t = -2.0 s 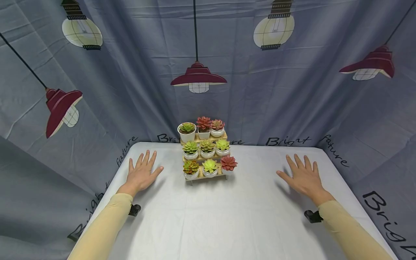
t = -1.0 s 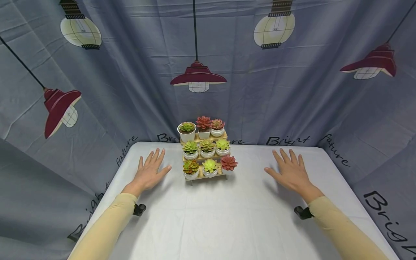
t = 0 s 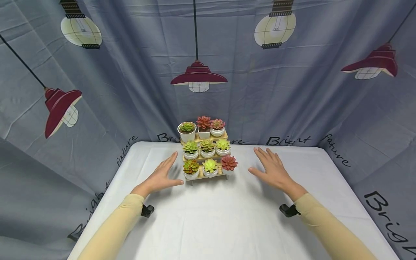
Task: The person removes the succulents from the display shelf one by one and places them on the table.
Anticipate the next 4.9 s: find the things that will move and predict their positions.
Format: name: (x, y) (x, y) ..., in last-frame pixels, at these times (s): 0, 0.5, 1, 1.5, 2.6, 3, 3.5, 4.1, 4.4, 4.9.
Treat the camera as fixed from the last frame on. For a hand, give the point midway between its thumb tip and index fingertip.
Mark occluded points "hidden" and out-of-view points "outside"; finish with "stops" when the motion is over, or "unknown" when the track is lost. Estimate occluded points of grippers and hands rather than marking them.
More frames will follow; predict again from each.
right hand: (256, 159) (248, 161) (241, 163) (238, 165) (235, 170) stops

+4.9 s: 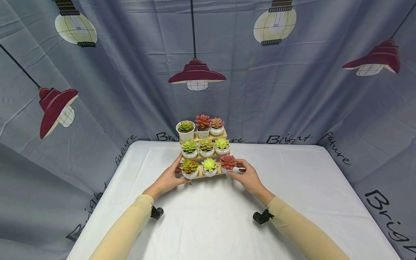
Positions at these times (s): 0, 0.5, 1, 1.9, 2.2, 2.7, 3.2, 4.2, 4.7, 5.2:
red succulent in square white pot: (228, 165) (229, 164) (242, 158) (261, 150) (261, 151) (261, 153) stops
right hand: (234, 168) (234, 167) (248, 162) (268, 152) (269, 153) (270, 155) (269, 156) (271, 156) (284, 151) (282, 148)

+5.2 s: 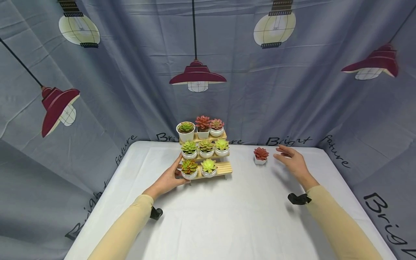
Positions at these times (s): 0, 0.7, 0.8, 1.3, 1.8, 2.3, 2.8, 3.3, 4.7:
right hand: (281, 149) (257, 155) (253, 156) (237, 164) (225, 169) (219, 171) (215, 170) stops

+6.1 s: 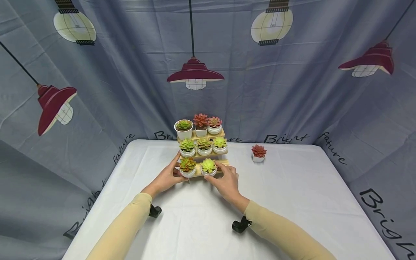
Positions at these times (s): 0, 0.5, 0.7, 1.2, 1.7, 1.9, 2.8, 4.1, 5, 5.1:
lime green succulent in round white pot: (209, 168) (214, 167) (217, 167) (227, 165) (245, 160) (252, 158) (279, 150) (285, 152) (282, 154) (282, 154)
right hand: (214, 169) (219, 169) (222, 169) (232, 168) (251, 163) (258, 161) (286, 152) (292, 154) (289, 156) (289, 156)

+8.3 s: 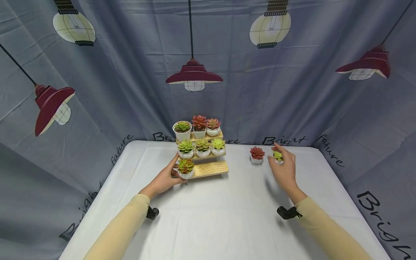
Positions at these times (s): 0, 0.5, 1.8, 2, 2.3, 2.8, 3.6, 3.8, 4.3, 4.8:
right hand: (277, 150) (245, 158) (200, 173) (198, 172) (196, 172) (193, 171) stops

